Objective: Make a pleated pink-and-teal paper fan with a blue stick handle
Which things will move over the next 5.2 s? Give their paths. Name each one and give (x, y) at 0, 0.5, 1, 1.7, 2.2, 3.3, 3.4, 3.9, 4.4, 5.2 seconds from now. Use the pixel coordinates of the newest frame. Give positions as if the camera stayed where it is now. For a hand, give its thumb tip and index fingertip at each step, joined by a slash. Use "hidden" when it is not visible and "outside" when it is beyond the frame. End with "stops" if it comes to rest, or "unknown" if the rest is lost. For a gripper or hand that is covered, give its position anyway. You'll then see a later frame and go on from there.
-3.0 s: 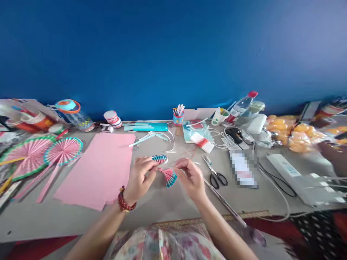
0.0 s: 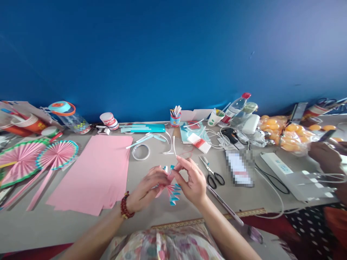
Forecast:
small pink-and-teal pleated paper fan: (170, 185) (167, 184) (165, 179) (166, 184) stops
short white tape strip: (175, 147) (175, 146) (173, 197) (170, 179) (170, 179) (170, 178) stops
left hand: (162, 186)/(171, 186) (166, 188)/(169, 185) (165, 183)/(171, 177) (169, 186)/(173, 177) stops
right hand: (176, 171)/(176, 157) (176, 168)/(176, 156) (184, 192)/(186, 192) (176, 172)/(180, 174) (177, 171)/(180, 172) (177, 169)/(178, 170) (177, 169)/(178, 170) (177, 168)/(178, 169) (177, 168)/(178, 169) (173, 169)/(176, 167)

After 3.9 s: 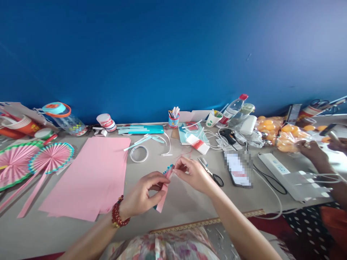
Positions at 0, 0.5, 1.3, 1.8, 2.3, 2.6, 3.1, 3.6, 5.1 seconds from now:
small pink-and-teal pleated paper fan: (165, 188) (165, 189) (165, 188) (166, 192) (162, 190) (162, 180) stops
roll of white double-sided tape: (139, 154) (139, 154) (139, 154) (139, 154) (139, 154) (139, 154) (138, 154) (153, 160) (156, 170)
left hand: (164, 190)/(173, 185) (164, 191)/(173, 184) (162, 191)/(172, 183) (164, 193)/(172, 190) (161, 192)/(167, 190) (160, 190)/(166, 186) (137, 163)/(140, 163) (149, 171)/(152, 172) (152, 172)/(157, 172)
right hand: (175, 170)/(177, 172) (175, 170)/(176, 171) (171, 171)/(175, 170) (173, 174)/(172, 168) (175, 170)/(175, 169) (177, 173)/(176, 173) (178, 174)/(175, 172) (163, 168)/(161, 160) (171, 169)/(172, 170)

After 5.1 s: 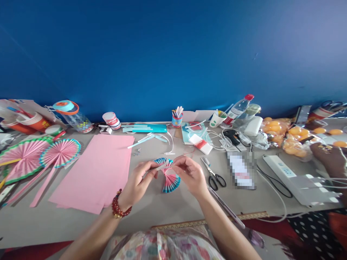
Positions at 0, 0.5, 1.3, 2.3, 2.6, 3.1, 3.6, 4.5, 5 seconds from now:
small pink-and-teal pleated paper fan: (166, 175) (166, 175) (166, 175) (168, 170) (169, 172) (168, 171) (163, 171) (161, 172) (157, 172)
roll of white double-sided tape: (159, 167) (157, 163) (139, 161) stops
short white tape strip: (170, 166) (168, 167) (188, 146) (189, 149) (191, 148) (190, 146) (187, 155) (186, 143) (164, 163)
left hand: (155, 169)/(160, 169) (155, 168)/(160, 166) (146, 167)/(150, 160) (167, 182)/(166, 163) (165, 183)/(165, 163) (163, 183)/(162, 162) (151, 166)/(149, 163) (161, 167)/(161, 163) (156, 162)/(159, 159)
right hand: (174, 167)/(175, 168) (176, 166)/(177, 169) (190, 168)/(190, 153) (186, 173)/(188, 157) (190, 171)/(192, 155) (190, 170)/(192, 154) (186, 181)/(189, 166) (170, 174)/(185, 151) (161, 189)/(163, 174)

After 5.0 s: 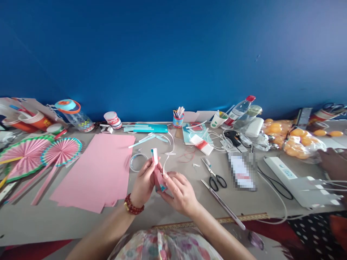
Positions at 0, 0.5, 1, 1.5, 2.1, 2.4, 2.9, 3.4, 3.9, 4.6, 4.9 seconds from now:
small pink-and-teal pleated paper fan: (158, 172) (159, 174) (162, 184) (163, 187) (162, 187) (163, 187) (163, 186) (162, 187) (161, 187) (168, 185) (167, 178)
short white tape strip: (165, 162) (166, 166) (167, 170) (169, 174) (168, 174) (169, 174) (168, 175) (168, 174) (167, 174) (173, 172) (171, 174)
left hand: (157, 162)/(161, 159) (162, 172)/(166, 166) (169, 179)/(173, 179) (166, 188)/(176, 185) (169, 180)/(176, 175) (169, 179)/(176, 174) (170, 178)/(176, 176) (169, 178)/(176, 173) (168, 178)/(176, 180) (166, 179)/(172, 177) (164, 175)/(166, 171)
right hand: (162, 189)/(164, 174) (181, 179)/(180, 174) (172, 177)/(176, 176) (170, 170)/(175, 168) (170, 167)/(175, 167) (170, 167)/(175, 167) (170, 167)/(174, 167) (173, 165)/(174, 167) (175, 162)/(178, 149) (181, 162)/(177, 155) (190, 164)/(179, 157)

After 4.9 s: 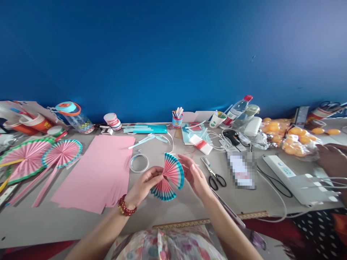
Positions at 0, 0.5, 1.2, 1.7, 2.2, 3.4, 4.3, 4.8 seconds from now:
small pink-and-teal pleated paper fan: (167, 178) (161, 172) (161, 176) (165, 176) stops
left hand: (164, 175)/(166, 171) (161, 174)/(162, 168) (160, 169)/(159, 164) (165, 176)/(161, 162) (161, 178)/(160, 159) (161, 178)/(160, 158) stops
right hand: (189, 164)/(178, 157) (172, 182)/(169, 176) (169, 179)/(167, 180) (168, 174)/(163, 171) (167, 175)/(165, 175) (169, 176)/(166, 177) stops

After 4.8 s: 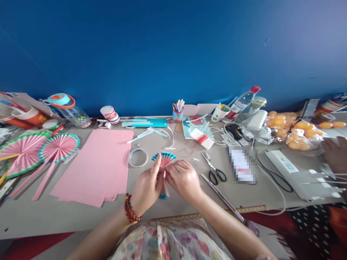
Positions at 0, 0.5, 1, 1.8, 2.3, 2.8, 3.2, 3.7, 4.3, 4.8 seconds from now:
small pink-and-teal pleated paper fan: (164, 173) (164, 174) (165, 174) (165, 175) (162, 173) (156, 165) (157, 164) (157, 163) (158, 175) (161, 182)
left hand: (161, 173)/(161, 153) (162, 174)/(162, 154) (162, 174)/(162, 154) (162, 175)/(163, 154) (159, 172)/(160, 154) (153, 165)/(150, 149) (153, 163)/(149, 147) (154, 163)/(148, 149) (143, 161)/(149, 158) (164, 180)/(164, 184)
right hand: (168, 171)/(166, 173) (168, 171)/(168, 175) (168, 173)/(170, 178) (171, 173)/(169, 177) (182, 166)/(181, 167) (190, 156)/(183, 154) (185, 158)/(181, 155) (156, 173)/(159, 158) (169, 174)/(164, 173) (169, 176)/(169, 176)

